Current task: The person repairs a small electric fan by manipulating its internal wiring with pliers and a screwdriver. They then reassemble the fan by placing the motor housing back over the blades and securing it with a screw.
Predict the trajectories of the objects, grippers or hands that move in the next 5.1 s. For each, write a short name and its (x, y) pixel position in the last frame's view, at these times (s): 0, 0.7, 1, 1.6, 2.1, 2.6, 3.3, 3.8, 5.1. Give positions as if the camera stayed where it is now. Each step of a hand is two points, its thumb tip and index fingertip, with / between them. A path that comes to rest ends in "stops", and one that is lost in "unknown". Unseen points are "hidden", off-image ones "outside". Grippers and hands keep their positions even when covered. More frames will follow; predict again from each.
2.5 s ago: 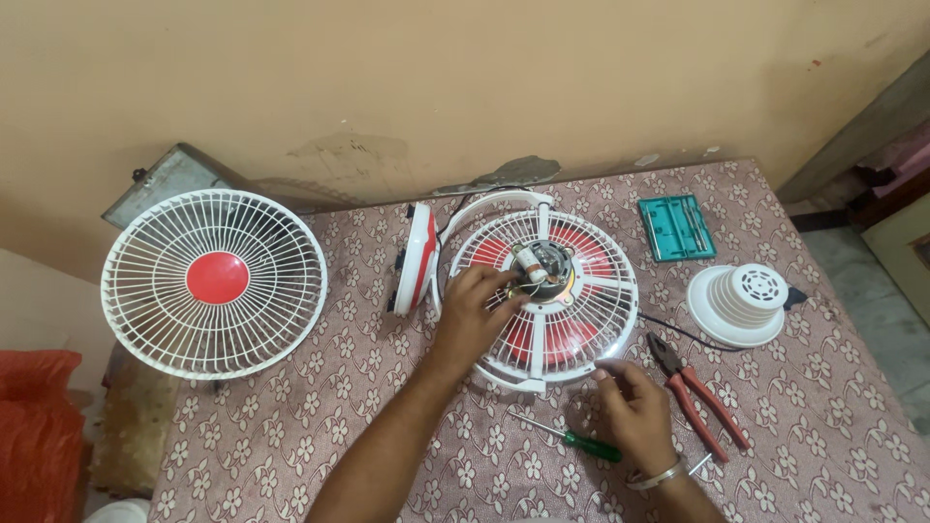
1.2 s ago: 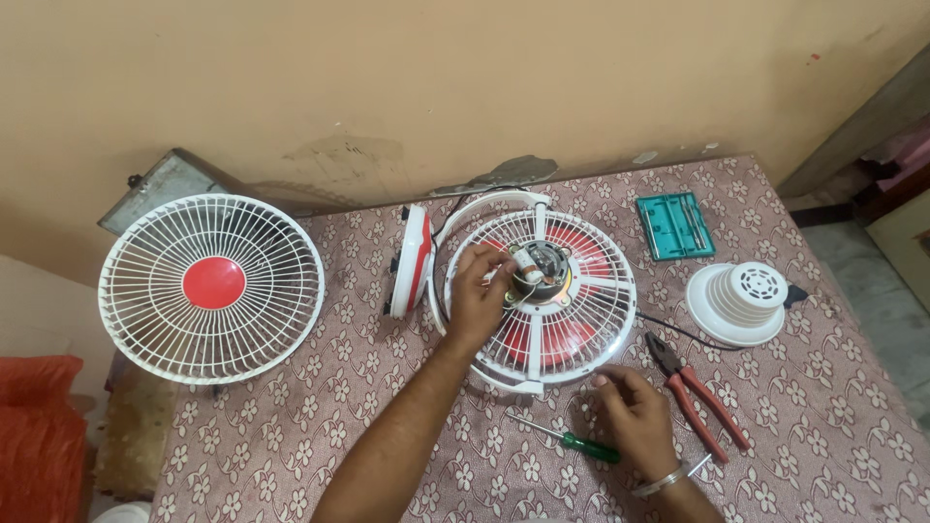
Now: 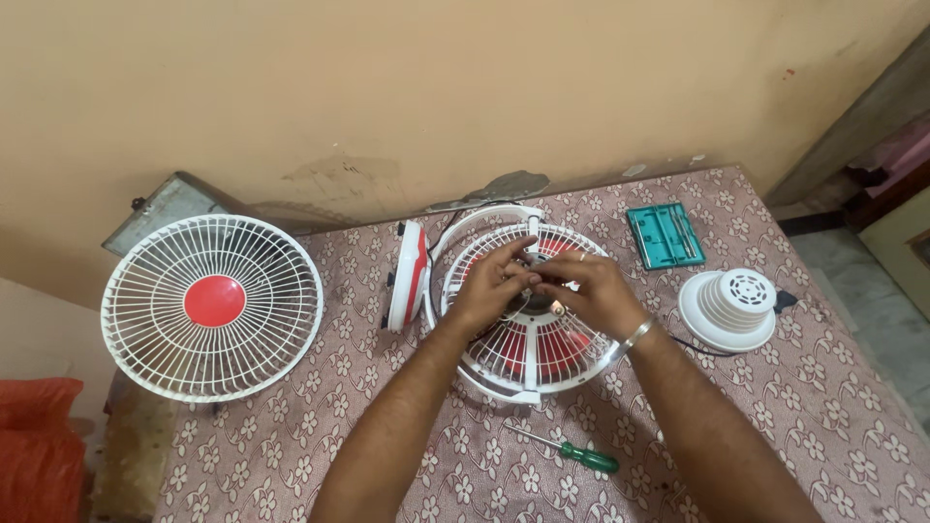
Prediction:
left hand: (534, 276)/(533, 235) (526, 278)/(528, 248) (495, 312)/(475, 286) (508, 319)/(507, 310) (500, 292)/(498, 286) (497, 297)/(496, 294) (497, 317)/(500, 314) (495, 314)/(497, 308) (518, 324)/(525, 307)
right hand: (541, 288)/(534, 270) (547, 288)/(542, 281) (549, 301)/(546, 289) (533, 320)/(536, 311) (530, 326)/(531, 315) (534, 329)/(534, 316) (536, 328)/(537, 316) (535, 329)/(538, 319) (542, 307)/(535, 320)

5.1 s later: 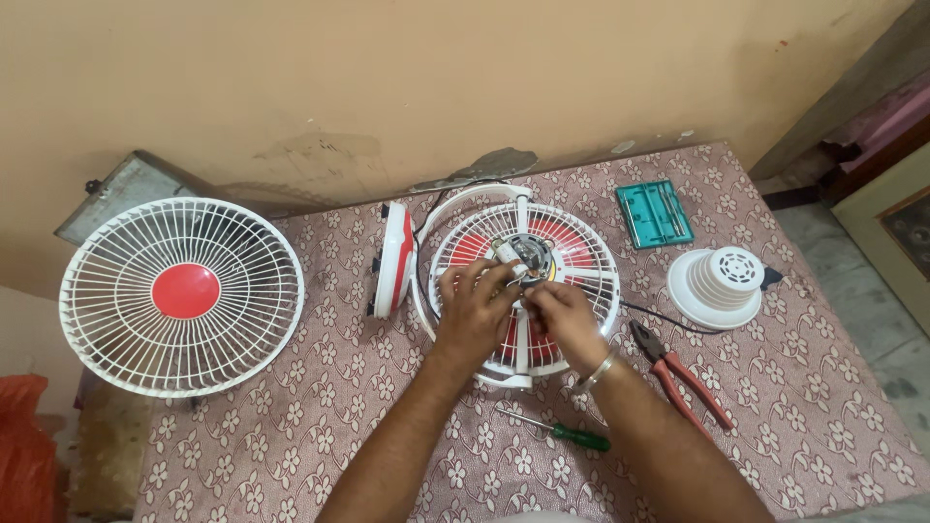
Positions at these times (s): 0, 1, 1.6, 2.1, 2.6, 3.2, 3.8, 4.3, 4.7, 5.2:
left hand: (509, 307)/(516, 289) (512, 293)/(511, 279) (495, 271)/(493, 266) (498, 275)/(496, 272) (495, 276)/(495, 270) (491, 276)/(490, 272) (492, 277)/(494, 270) (492, 280)/(490, 279) (472, 285)/(468, 282) (494, 313)/(495, 302)
right hand: (532, 289)/(525, 303) (520, 287)/(526, 281) (533, 274)/(536, 265) (540, 292)/(543, 282) (541, 303)/(545, 294) (544, 309)/(547, 299) (542, 317)/(545, 306) (543, 319)/(547, 310) (547, 320)/(551, 311) (533, 320)/(536, 309)

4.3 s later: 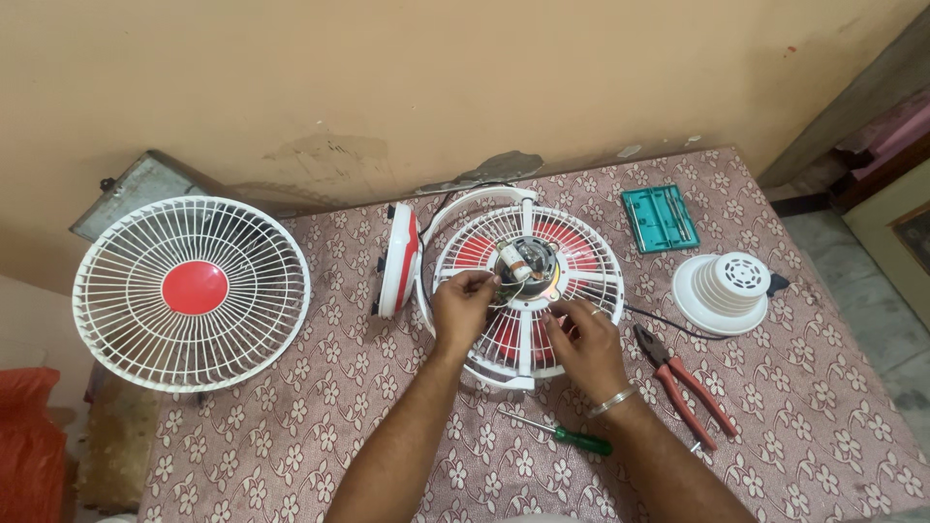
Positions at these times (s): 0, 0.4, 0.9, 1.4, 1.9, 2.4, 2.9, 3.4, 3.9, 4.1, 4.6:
green-handled screwdriver: (561, 433) (561, 433) (561, 433) (561, 433) (561, 433) (558, 438) (565, 445) (565, 440) (566, 442) (570, 442) (580, 450)
left hand: (496, 281)/(494, 279) (475, 285)/(472, 282) (497, 313)/(498, 302) (501, 327)/(497, 302) (462, 397)/(449, 363) (460, 422)/(447, 393) (460, 419)/(449, 391) (462, 420)/(450, 390) (466, 424)/(452, 393) stops
right hand: (546, 320)/(551, 311) (550, 321)/(554, 312) (536, 321)/(539, 309) (561, 340)/(562, 329) (591, 393)/(593, 381) (564, 453)/(560, 434) (573, 470)/(572, 440) (572, 467)/(583, 440) (573, 469)/(583, 445) (576, 471)/(587, 445) (598, 505)/(600, 462)

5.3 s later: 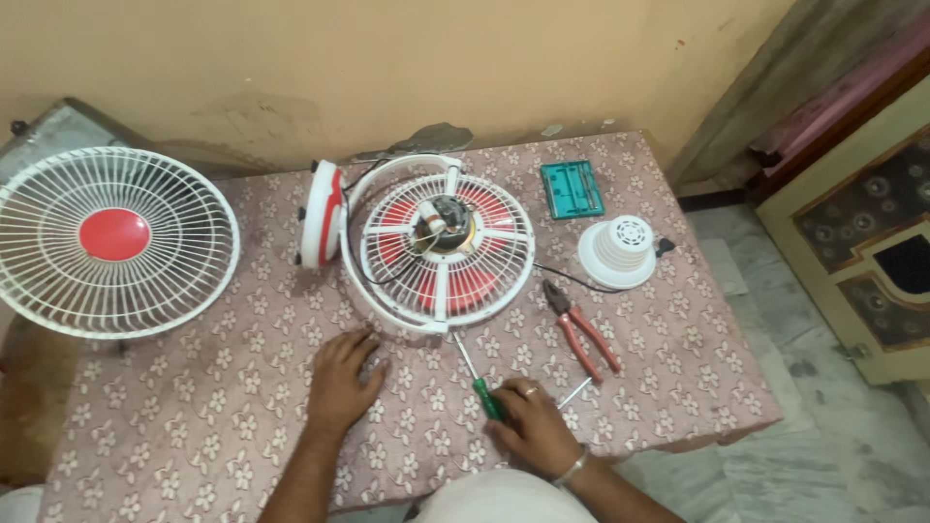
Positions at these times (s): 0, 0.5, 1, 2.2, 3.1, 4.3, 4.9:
white vented motor cover: (620, 250) (620, 250) (613, 242) (432, 218) (442, 222) stops
left hand: (387, 362)/(376, 339) (381, 363)/(372, 339) (377, 363)/(367, 341) (381, 363)/(371, 341) (391, 332)/(381, 307) (453, 251)/(421, 187) (453, 250)/(423, 190)
right hand: (491, 428)/(494, 395) (475, 403)/(485, 387) (590, 244)/(654, 215) (414, 240)/(430, 175) (423, 242)/(444, 186) stops

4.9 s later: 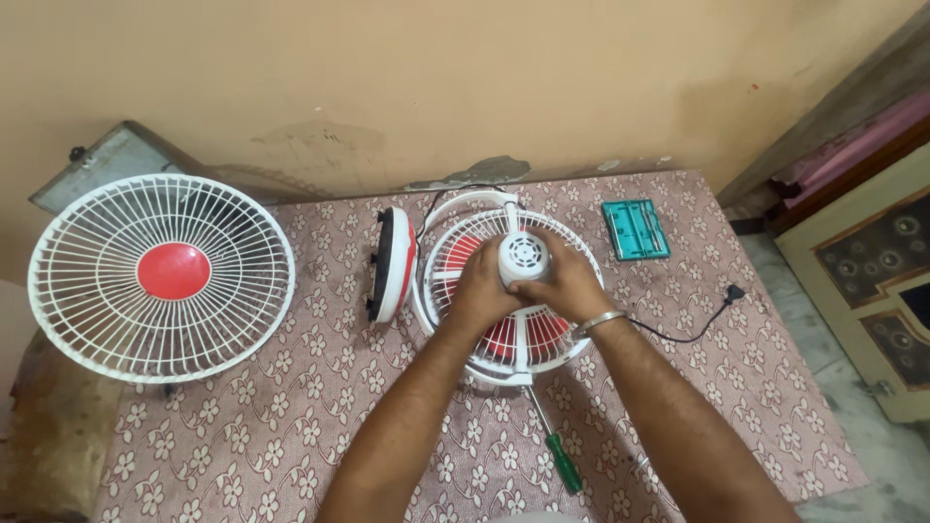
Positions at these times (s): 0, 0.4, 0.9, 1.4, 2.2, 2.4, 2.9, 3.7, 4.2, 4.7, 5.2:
right hand: (513, 291)/(530, 228) (522, 293)/(528, 229) (526, 299)/(525, 234) (526, 299)/(526, 234) (528, 302)/(527, 237) (529, 300)/(528, 237) (520, 294)/(529, 228) (506, 299)/(535, 237) (504, 290)/(535, 233) (509, 293)/(536, 232) (512, 292)/(537, 232)

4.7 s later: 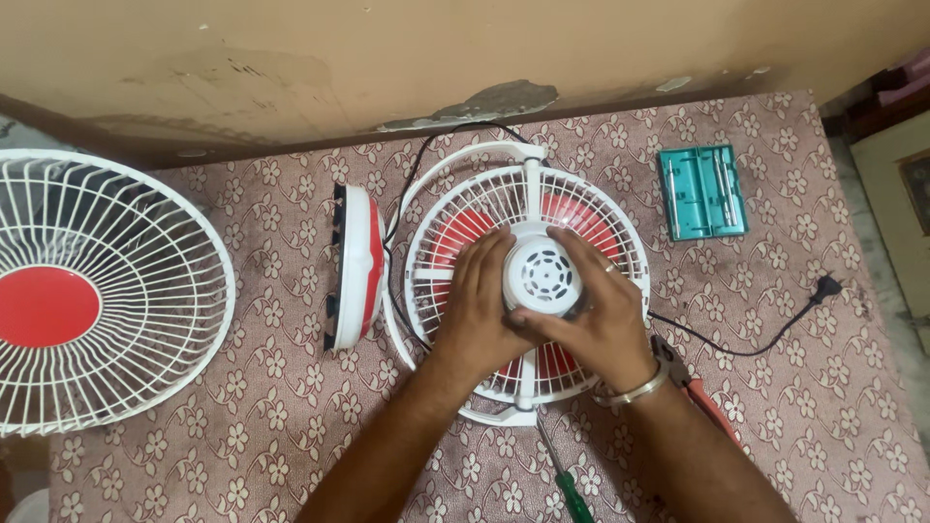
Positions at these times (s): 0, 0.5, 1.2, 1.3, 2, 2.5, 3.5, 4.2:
white vented motor cover: (542, 272) (547, 271) (550, 278) (550, 279) (548, 277) (547, 278) (531, 302) (543, 304)
white and red electric fan body: (517, 282) (517, 282) (517, 282) (517, 282) (517, 282) (517, 282) (512, 315) (518, 318)
left hand: (558, 327)/(502, 236) (560, 328)/(507, 239) (564, 336)/(504, 243) (560, 341)/(504, 244) (552, 336)/(500, 244) (555, 340)/(497, 243) (554, 349)/(490, 263) (554, 356)/(495, 266)
right hand: (517, 322)/(560, 230) (522, 320)/(562, 231) (531, 323)/(572, 232) (529, 322)/(573, 231) (524, 324)/(560, 233) (527, 321)/(558, 237) (518, 342)/(545, 263) (609, 380)/(623, 365)

